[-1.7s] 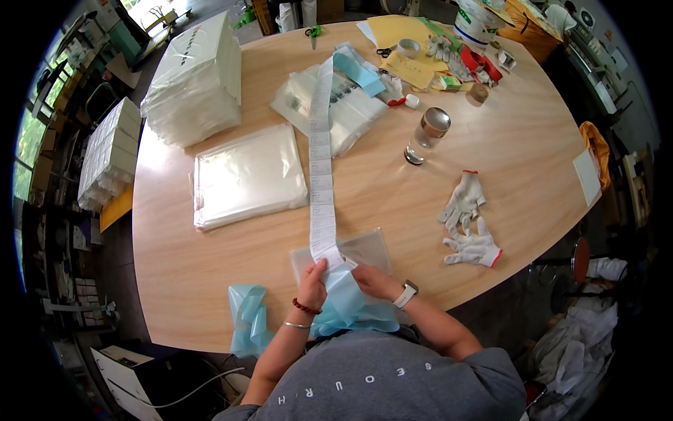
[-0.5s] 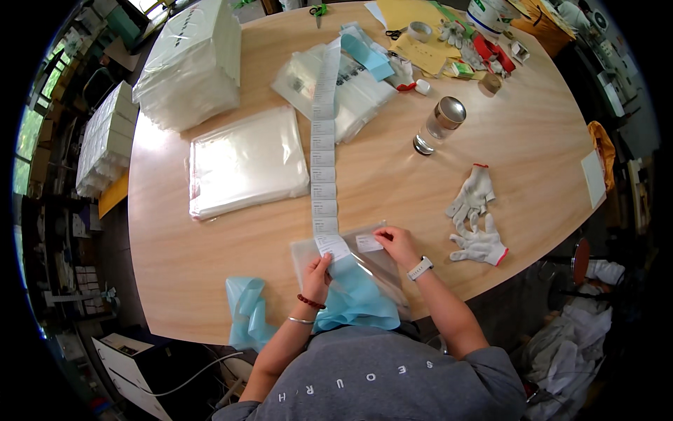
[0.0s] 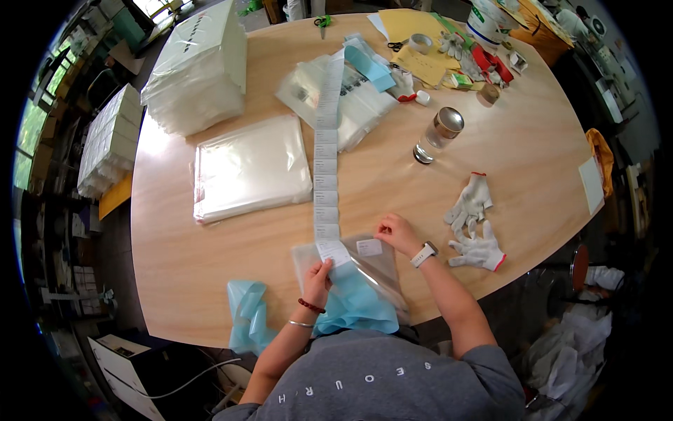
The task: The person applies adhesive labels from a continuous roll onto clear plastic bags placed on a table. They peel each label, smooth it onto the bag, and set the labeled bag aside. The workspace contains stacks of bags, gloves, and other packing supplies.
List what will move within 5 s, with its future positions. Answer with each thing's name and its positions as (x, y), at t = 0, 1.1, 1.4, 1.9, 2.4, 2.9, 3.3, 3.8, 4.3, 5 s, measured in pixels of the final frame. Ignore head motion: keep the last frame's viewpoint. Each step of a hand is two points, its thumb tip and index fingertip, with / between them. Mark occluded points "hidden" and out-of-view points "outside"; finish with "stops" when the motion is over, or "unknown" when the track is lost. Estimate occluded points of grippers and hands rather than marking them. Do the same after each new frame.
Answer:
white adhesive label: hidden (346, 260) (377, 256) (368, 248) (370, 247) hidden hidden hidden hidden hidden
white adhesive label: hidden hidden hidden hidden hidden hidden (345, 260) (374, 251) (369, 248) (369, 248)
right hand: (378, 236)/(380, 233) (363, 274)/(358, 268) (386, 256)/(384, 253) (372, 250)/(377, 236) (378, 235)/(381, 232) (359, 272)/(360, 272) (360, 271)/(358, 264) (384, 244)/(383, 241) (379, 236)/(385, 217) (374, 233)/(378, 235)

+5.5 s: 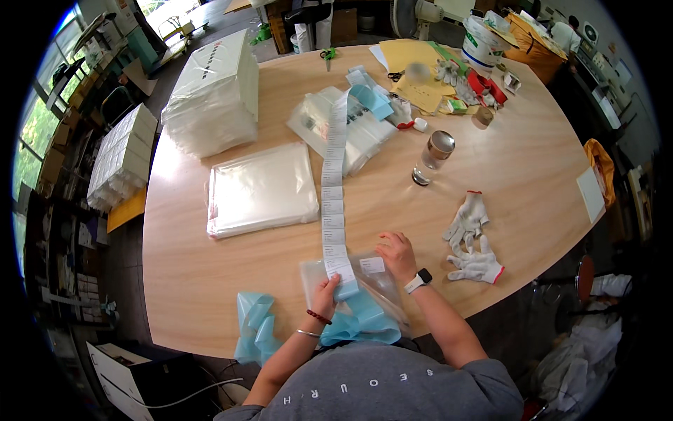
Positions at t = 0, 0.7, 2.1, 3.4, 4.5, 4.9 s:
white adhesive label: hidden (351, 275) (370, 265) hidden hidden hidden
white adhesive label: hidden hidden hidden (353, 272) (371, 265) (372, 263)
right hand: (377, 249)/(382, 246) (360, 281)/(363, 268) (384, 253)/(390, 241) (362, 279)/(360, 267) (377, 261)/(378, 255) (377, 258)/(379, 249)

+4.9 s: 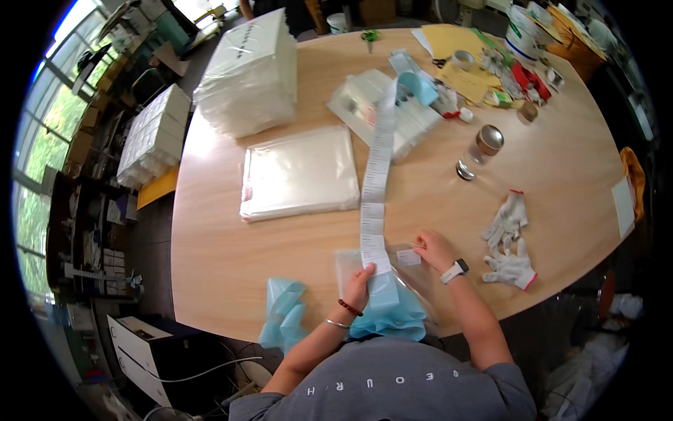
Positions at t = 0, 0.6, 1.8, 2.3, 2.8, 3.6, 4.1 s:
long strip of white labels: (375, 181) (375, 178) (366, 176) (363, 178) (365, 172) (371, 173) (376, 175)
white adhesive label: hidden hidden (387, 291) (409, 258) (407, 257) hidden hidden
right hand: (414, 251)/(417, 243) (415, 247)/(416, 242) (406, 289)/(402, 284) (415, 254)/(415, 250) (415, 245)/(417, 236) (402, 257)/(402, 260) (394, 277)/(390, 265)

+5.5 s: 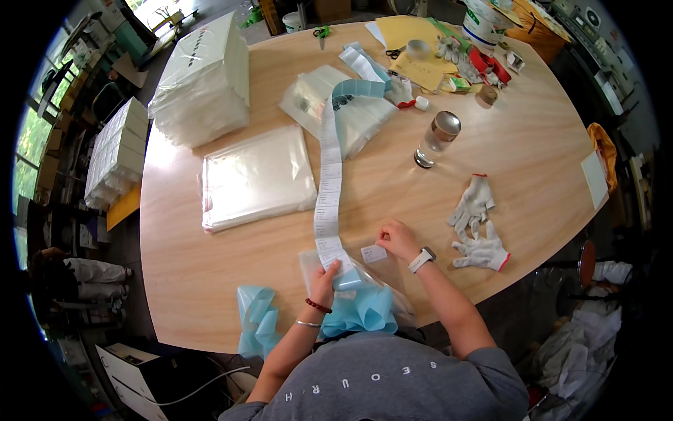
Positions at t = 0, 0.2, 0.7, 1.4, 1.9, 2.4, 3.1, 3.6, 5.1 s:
white adhesive label: hidden hidden hidden (348, 265) (380, 252) (374, 254) (373, 255) hidden hidden
white adhesive label: hidden hidden hidden hidden hidden hidden hidden (348, 267) (373, 257)
right hand: (380, 242)/(382, 234) (381, 240)/(382, 240) (369, 253)/(365, 258) (365, 277)/(360, 270) (388, 245)/(388, 243) (379, 252)/(386, 236) (381, 241)/(387, 239) (365, 269)/(365, 268) (383, 247)/(389, 231)

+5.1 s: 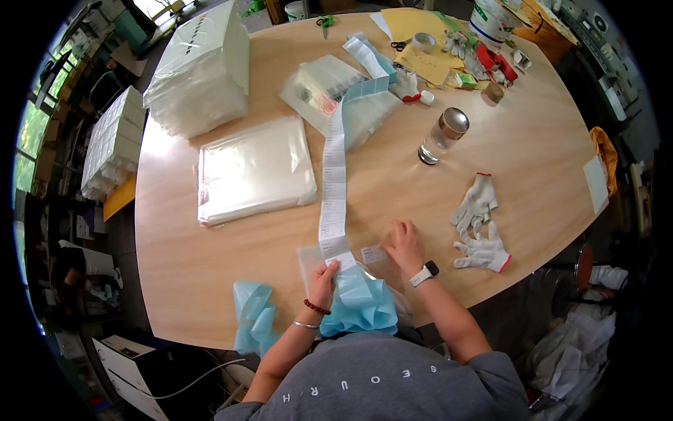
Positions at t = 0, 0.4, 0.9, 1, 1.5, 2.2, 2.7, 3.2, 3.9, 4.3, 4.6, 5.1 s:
long strip of white labels: (334, 166) (333, 166) (351, 153) (350, 145) (346, 141) (359, 142) (370, 143) stops
bunched blue backing paper: (360, 308) (360, 308) (348, 313) (350, 320) (358, 316) (361, 316) (321, 323) (282, 310) (539, 169) (514, 176) stops
small pile of blue backing paper: (253, 316) (253, 316) (253, 316) (253, 316) (253, 316) (253, 316) (259, 349) (247, 369) hidden hidden hidden hidden
thin stack of clear plastic bags: (354, 268) (355, 266) (341, 271) (341, 272) (354, 274) stops
left hand: (334, 260)/(339, 266) (331, 259)/(338, 261) (292, 266)/(307, 260) (285, 262)/(299, 257) (370, 272)/(367, 252) (361, 203)/(355, 193) (320, 341)/(294, 322) (294, 353)/(285, 323) (237, 229)/(229, 214) (275, 208)/(275, 197) (273, 201)/(271, 194) (278, 206)/(273, 195)
right hand: (384, 244)/(391, 228) (380, 240)/(384, 241) (356, 292)/(344, 286) (355, 304)/(346, 290) (373, 276)/(376, 272) (432, 258)/(426, 261) (360, 331)/(352, 313) (302, 349)/(286, 324) (538, 193)/(546, 181) (515, 140)/(516, 138) (378, 180)/(376, 171) (317, 190)/(316, 187)

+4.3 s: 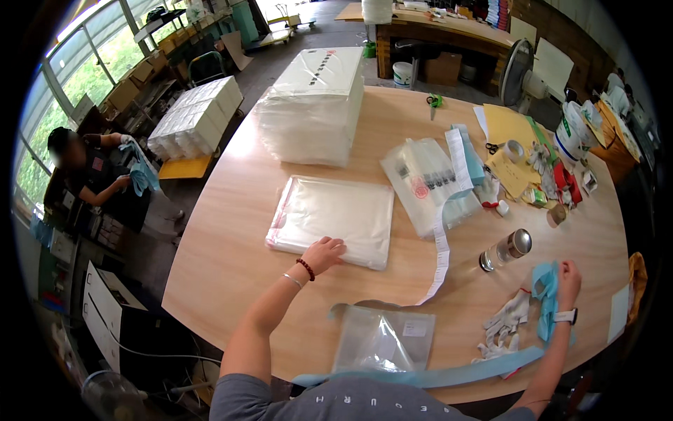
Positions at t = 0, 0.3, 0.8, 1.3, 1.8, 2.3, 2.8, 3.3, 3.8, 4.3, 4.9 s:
left hand: (338, 260)/(342, 250) (338, 253)/(339, 246) (341, 260)/(341, 248) (343, 258)/(343, 248) (343, 253)/(343, 246) (344, 247)/(343, 244) (344, 249)/(343, 243) (339, 251)/(342, 243) (342, 243)/(341, 239) (343, 245)/(341, 240) (325, 215)/(328, 207)
right hand: (559, 265)/(561, 263) (440, 272)/(440, 263) (382, 260)/(382, 257) (381, 252)/(382, 251) (383, 258)/(387, 252) (382, 262)/(383, 259) (379, 263)/(383, 260) (385, 253)/(388, 251) (379, 263)/(382, 257) (381, 251)/(382, 252) (385, 235)/(390, 239)

